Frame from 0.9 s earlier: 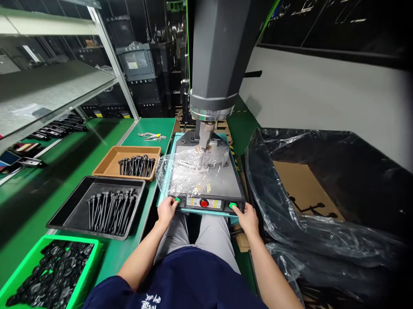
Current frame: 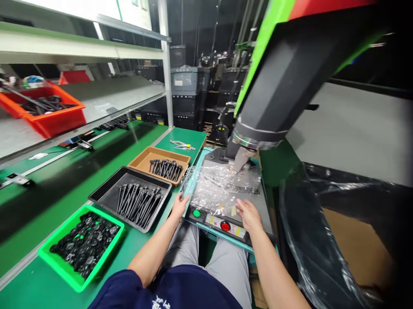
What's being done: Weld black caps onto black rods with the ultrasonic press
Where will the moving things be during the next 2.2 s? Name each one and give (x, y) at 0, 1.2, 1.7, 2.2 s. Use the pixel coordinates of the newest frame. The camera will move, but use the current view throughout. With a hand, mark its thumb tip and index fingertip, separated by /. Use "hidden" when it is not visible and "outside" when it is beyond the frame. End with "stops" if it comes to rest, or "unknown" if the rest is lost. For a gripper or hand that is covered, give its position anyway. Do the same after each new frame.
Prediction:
clear plastic film sheet: (216, 185) (225, 202) (227, 215) (230, 265)
left hand: (188, 196)/(183, 193) (188, 210)/(187, 208) (203, 258)/(199, 256) (200, 259)/(195, 255)

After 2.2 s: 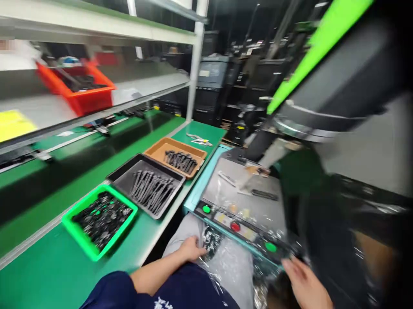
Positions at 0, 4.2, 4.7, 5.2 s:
clear plastic film sheet: (239, 266) (235, 245) stops
left hand: (208, 253)/(203, 248) (122, 214)/(124, 209) (129, 215)/(129, 214) (176, 217)/(176, 212)

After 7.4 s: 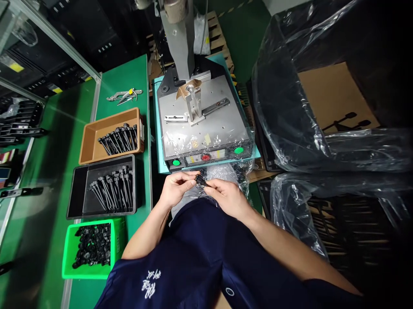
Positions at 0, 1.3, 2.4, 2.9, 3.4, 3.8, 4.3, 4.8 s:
clear plastic film sheet: (216, 163) (216, 163) (216, 163) (220, 155) (202, 119) (192, 113) (184, 109) (179, 101)
black rod with round head: (208, 185) (188, 106) (189, 100) (189, 100) (189, 100) hidden hidden hidden
small black round cap: (199, 179) (185, 90) (187, 88) (187, 88) hidden hidden hidden hidden
left hand: (197, 182)/(195, 180) (188, 90)/(183, 87) (175, 106)/(176, 106) (210, 136)/(205, 119) (174, 100)/(181, 102) (166, 97)/(172, 112) (160, 85)/(160, 101) (143, 80)/(147, 90)
right hand: (204, 188)/(206, 191) (228, 156)/(227, 146) (247, 139)/(255, 132) (242, 113)/(241, 112) (238, 82)/(227, 105) (207, 79)/(211, 86) (199, 59)/(202, 64) (223, 36)/(227, 46)

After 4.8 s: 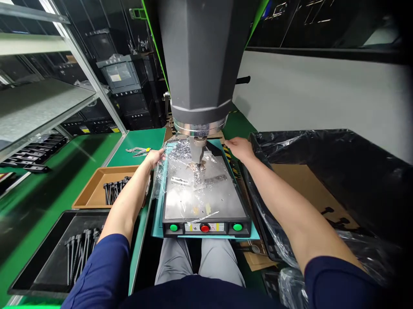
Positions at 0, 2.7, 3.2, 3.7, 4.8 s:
clear plastic film sheet: (187, 167) (194, 186) (194, 186) (194, 186) (204, 248)

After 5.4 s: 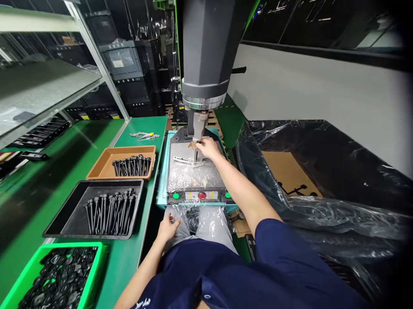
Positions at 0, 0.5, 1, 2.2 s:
black rod with round head: (197, 151) (201, 159) (188, 184) (161, 203)
left hand: (180, 220)/(173, 214) (180, 206)/(181, 201) (184, 199)/(187, 196) (169, 223)/(160, 223)
right hand: (197, 144)/(197, 142) (210, 147)/(209, 147) (192, 177)/(194, 172) (158, 195)/(156, 186)

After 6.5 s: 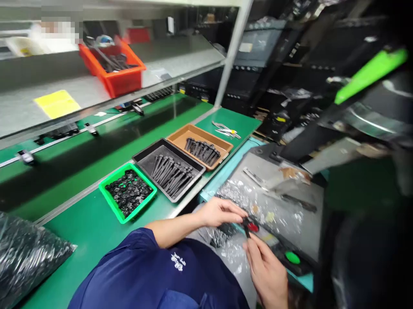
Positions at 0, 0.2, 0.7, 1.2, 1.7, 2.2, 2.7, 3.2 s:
clear plastic film sheet: (248, 219) (248, 219) (248, 219) (248, 219) (248, 219) (248, 219) (248, 219) (251, 209)
black rod with round head: (248, 233) (246, 222) (258, 219) (271, 217) (290, 180) stops
left hand: (242, 222)/(242, 217) (246, 213)/(244, 209) (259, 218)/(264, 208) (282, 212)/(274, 203) (303, 176)/(301, 171) (304, 170)/(305, 170) (296, 163)/(301, 162) (263, 187)/(266, 185)

